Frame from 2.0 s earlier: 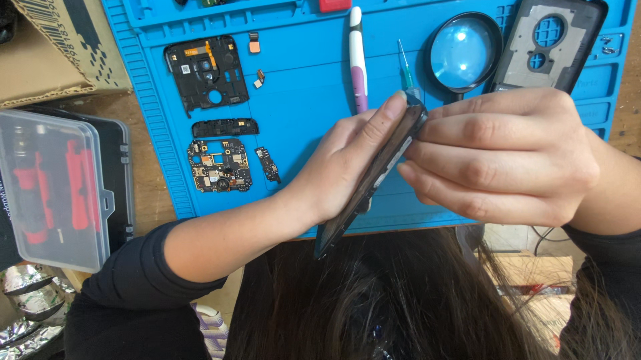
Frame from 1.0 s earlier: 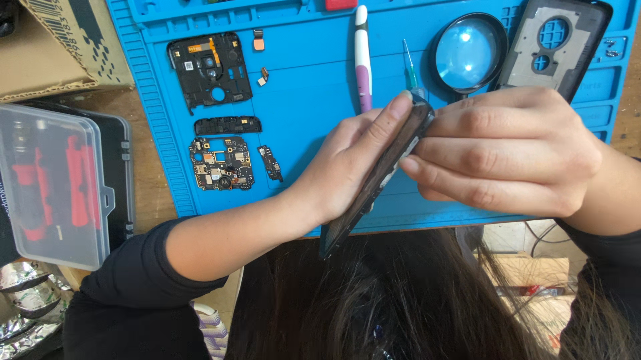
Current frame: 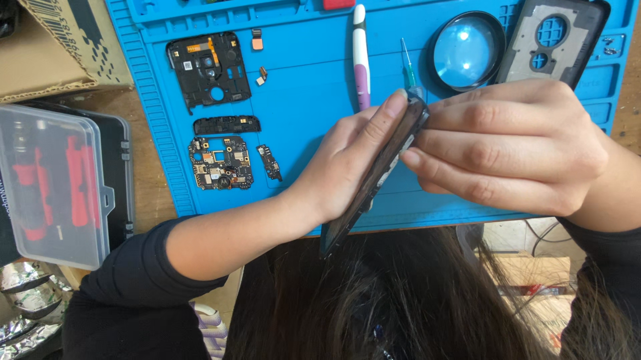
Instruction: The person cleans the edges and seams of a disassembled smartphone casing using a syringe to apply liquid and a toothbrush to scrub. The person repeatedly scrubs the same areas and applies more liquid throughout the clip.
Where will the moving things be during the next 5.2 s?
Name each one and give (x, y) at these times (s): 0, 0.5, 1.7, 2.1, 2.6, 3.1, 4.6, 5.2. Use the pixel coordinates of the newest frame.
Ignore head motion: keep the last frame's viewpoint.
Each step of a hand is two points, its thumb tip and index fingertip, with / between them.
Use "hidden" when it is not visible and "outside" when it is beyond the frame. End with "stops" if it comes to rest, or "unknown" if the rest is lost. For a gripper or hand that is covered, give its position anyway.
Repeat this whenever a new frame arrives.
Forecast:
black smartphone casing: (376, 178) (375, 176) (378, 177) (377, 176) (376, 177) (378, 176) (371, 178) (338, 144)
left hand: (400, 100)/(394, 149) (400, 103)/(391, 149) (400, 104)/(391, 150) (401, 105)/(395, 151) (400, 106)/(391, 150) (402, 105)/(393, 151) (395, 100)/(398, 147) (331, 56)/(354, 125)
right hand: (417, 178)/(410, 160) (412, 177)/(412, 169) (420, 176)/(415, 165) (424, 168)/(418, 158) (417, 176)/(409, 177) (425, 168)/(422, 154) (413, 166)/(410, 156) (399, 163)/(375, 149)

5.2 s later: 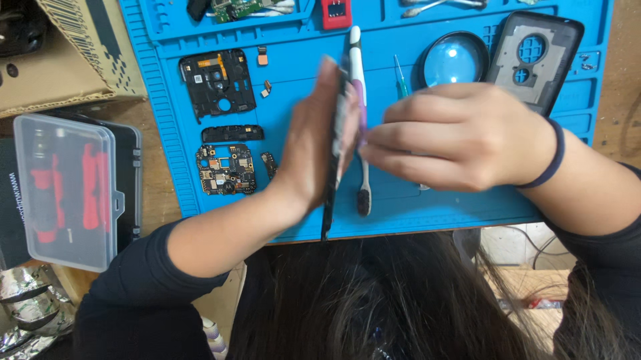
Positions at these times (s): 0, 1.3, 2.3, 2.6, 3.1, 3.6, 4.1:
black smartphone casing: (338, 148) (327, 140) (338, 155) (350, 157) (351, 157) (343, 156) (345, 162)
white and purple toothbrush: (362, 118) (437, 137) (455, 118) (501, 54) (451, 103) (471, 79) (457, 91)
left hand: (331, 70)/(352, 132) (317, 57)/(349, 120) (349, 75)/(363, 149) (380, 81)/(372, 150) (381, 128)/(379, 102) (371, 81)/(375, 132) (374, 83)/(386, 133)
right hand: (393, 165)/(372, 153) (393, 141)/(399, 128) (410, 110)/(423, 115) (469, 71)/(453, 84) (434, 102)/(428, 116) (429, 74)/(440, 96) (421, 101)/(431, 120)

